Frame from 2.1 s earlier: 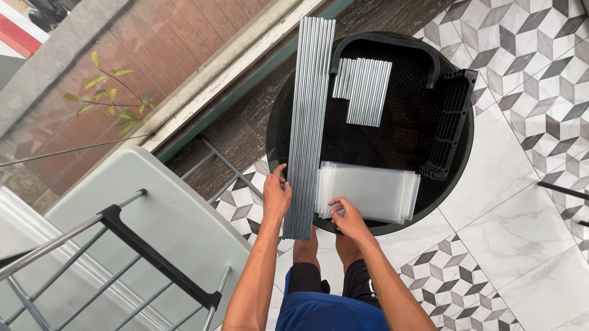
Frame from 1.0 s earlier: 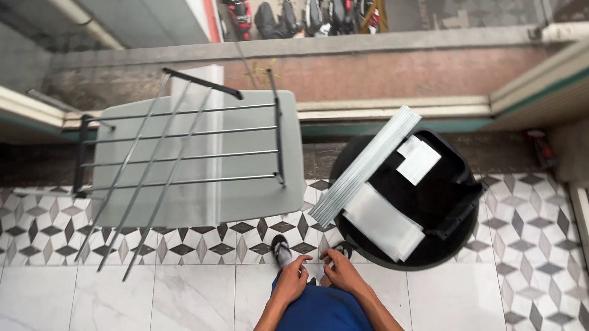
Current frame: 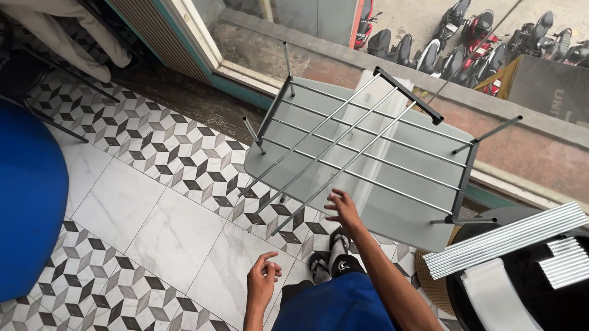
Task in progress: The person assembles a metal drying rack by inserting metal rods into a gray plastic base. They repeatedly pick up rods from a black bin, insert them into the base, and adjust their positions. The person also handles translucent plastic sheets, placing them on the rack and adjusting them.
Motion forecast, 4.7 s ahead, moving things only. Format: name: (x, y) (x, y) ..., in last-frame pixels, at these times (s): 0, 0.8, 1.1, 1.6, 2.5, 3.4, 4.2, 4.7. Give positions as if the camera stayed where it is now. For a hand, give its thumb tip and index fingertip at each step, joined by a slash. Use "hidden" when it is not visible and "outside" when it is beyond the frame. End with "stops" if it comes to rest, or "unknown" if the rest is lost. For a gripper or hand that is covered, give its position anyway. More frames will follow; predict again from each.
black plastic side bracket with attached rod: (409, 95) (392, 48) (392, 18) (379, 14) (312, 121) (317, 141) (323, 142) (326, 130)
long silver metal rod: (344, 167) (355, 153) (363, 136) (382, 155) (406, 229) (419, 242) (413, 249) (410, 236)
long silver metal rod: (327, 151) (331, 144) (337, 124) (343, 139) (346, 221) (366, 238) (361, 238) (358, 226)
left hand: (272, 264)/(277, 254) (270, 212)/(274, 205) (270, 177)/(275, 169) (269, 47)/(268, 15) (318, 103)/(310, 118) (330, 125)/(321, 144) (335, 130)/(323, 147) (337, 118)/(326, 133)
right hand: (331, 194)/(332, 189) (350, 165)/(342, 168) (350, 165)/(341, 167) (377, 194)/(367, 193) (405, 232)/(404, 244) (418, 248)/(421, 259) (419, 250)/(433, 272) (413, 242)/(424, 263)

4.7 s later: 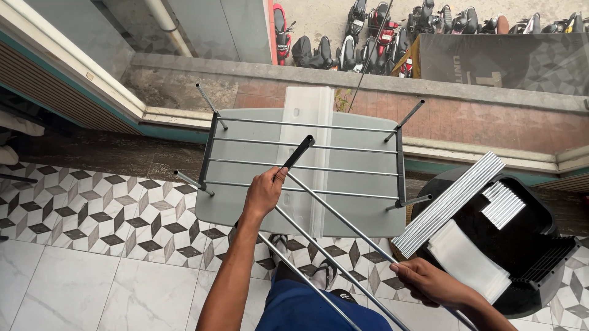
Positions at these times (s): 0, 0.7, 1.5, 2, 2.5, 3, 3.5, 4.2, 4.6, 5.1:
black plastic side bracket with attached rod: (279, 175) (269, 151) (251, 123) (254, 117) (257, 104) (258, 106) (253, 107) (248, 79) stops
long silver metal rod: (389, 258) (358, 218) (424, 172) (400, 191) (391, 195) (383, 206) (383, 211) (365, 217) (417, 265) outside
long silver metal rod: (339, 267) (319, 236) (312, 199) (309, 193) (299, 187) (303, 189) (301, 189) (296, 166) stops
left hand: (285, 168)/(279, 184) (267, 127)/(261, 145) (254, 90)/(248, 103) (257, 83)/(257, 95) (262, 73)/(259, 77) (261, 82)/(262, 74) (257, 87)/(260, 71) (316, 152)/(324, 144) (392, 255)/(401, 254) outside
right hand: (394, 266)/(410, 284) (365, 231)/(376, 248) (428, 214)/(423, 241) (402, 229)/(398, 250) (391, 227)/(387, 247) (384, 237)/(378, 257) (381, 241)/(376, 261) (363, 242)/(359, 263) (395, 299)/(390, 313) outside

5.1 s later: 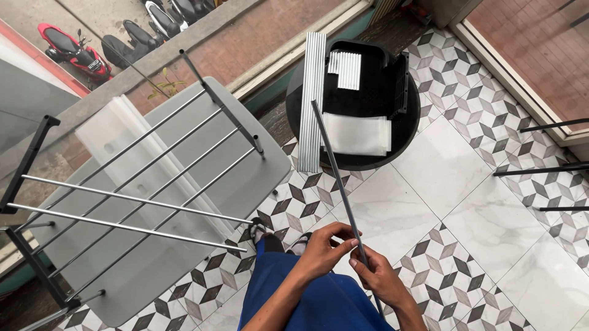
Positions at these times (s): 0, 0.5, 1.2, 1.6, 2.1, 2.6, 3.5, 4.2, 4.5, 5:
long silver metal rod: (349, 211) (340, 152) (308, 61) (304, 49) (299, 71) (296, 101) (302, 101) stops
left hand: (358, 241)/(358, 233) (357, 160)/(356, 151) (330, 73)/(323, 60) (321, 56)/(315, 39) (306, 80)/(302, 67) (298, 100)/(295, 90) (301, 99)/(299, 90) stops
right hand: (350, 259)/(350, 262) (374, 213)/(365, 208) (365, 126)/(360, 125) (372, 126)/(366, 128) (360, 131)/(360, 127) (340, 132)/(350, 123) stops

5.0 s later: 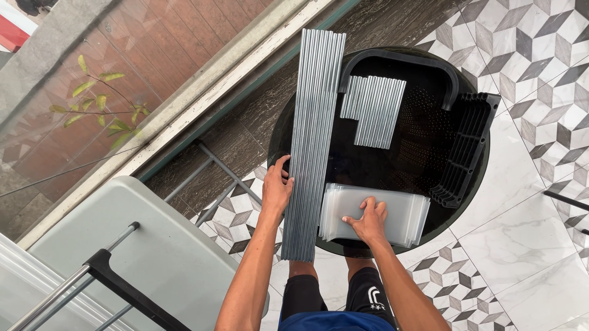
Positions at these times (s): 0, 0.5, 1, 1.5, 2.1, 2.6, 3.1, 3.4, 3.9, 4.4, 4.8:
left hand: (292, 181)/(288, 157) (288, 187)/(285, 164) (288, 190)/(288, 168) (285, 184)/(283, 160) (289, 175)/(288, 152) (289, 177)/(287, 154) (295, 220)/(298, 202) (316, 311)/(320, 289) outside outside outside
right hand: (343, 220)/(362, 207) (344, 220)/(362, 206) (359, 218)/(366, 207) (360, 231)/(365, 221) (362, 231)/(366, 222) (364, 231)/(368, 221) (360, 253)/(363, 243) (367, 296)/(363, 284) outside/(349, 330) outside outside

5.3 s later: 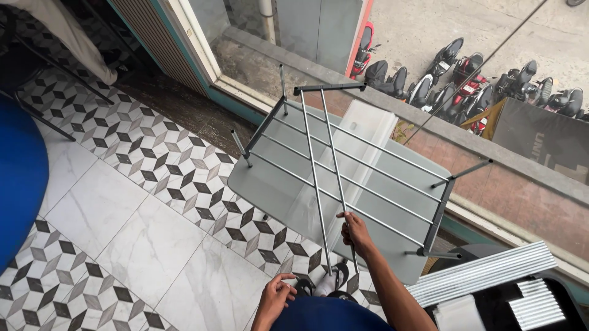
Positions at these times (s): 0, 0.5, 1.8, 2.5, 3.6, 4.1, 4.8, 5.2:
black plastic side bracket with attached rod: (329, 87) (315, 74) (324, 152) (353, 162) (300, 109) (267, 109) (275, 143) (278, 150)
long silver metal rod: (339, 179) (340, 169) (354, 269) (372, 300) (380, 308) (376, 288) (355, 265) (357, 261)
left hand: (289, 286)/(295, 279) (276, 201)/(282, 194) (317, 147)/(313, 157) (345, 165)/(339, 173) (295, 122)/(292, 137) (264, 110)/(268, 126) (275, 139)/(280, 145) (280, 156)/(275, 145)
right hand: (347, 214)/(340, 220) (361, 221)/(355, 230) (357, 289)/(363, 304) (379, 325)/outside outside (378, 327)/outside (351, 307)/(343, 327) (352, 301)/(344, 321)

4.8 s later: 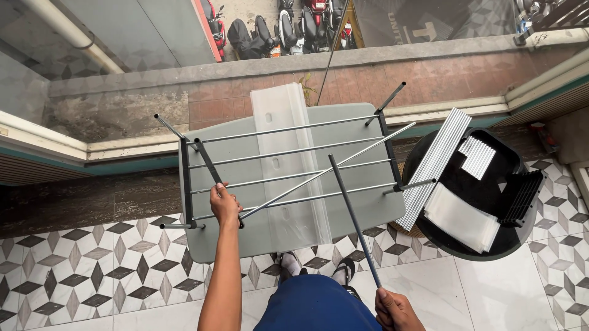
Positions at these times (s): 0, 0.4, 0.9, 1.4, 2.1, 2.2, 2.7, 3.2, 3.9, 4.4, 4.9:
black plastic side bracket with attached rod: (218, 182) (225, 185) (228, 173) (228, 173) (228, 173) (228, 173) hidden hidden hidden hidden hidden
long silver metal rod: (366, 253) (367, 249) (368, 251) (461, 260) outside outside outside (515, 102) (459, 138) (462, 141) (463, 141)
left hand: (219, 184)/(228, 185) (234, 195)/(221, 185) (251, 205)/(242, 190) (428, 304)/(434, 299) outside outside (568, 170)/(562, 159) (502, 132)/(500, 124) (454, 157)/(452, 152) (455, 159)/(453, 152) (456, 157)/(456, 148)
right hand: (383, 288)/(388, 310) (382, 283)/(386, 305) (382, 278)/(386, 301) (470, 292)/(465, 313) outside outside outside/(576, 214) (550, 199)/(536, 201) (475, 203)/(478, 203) stops

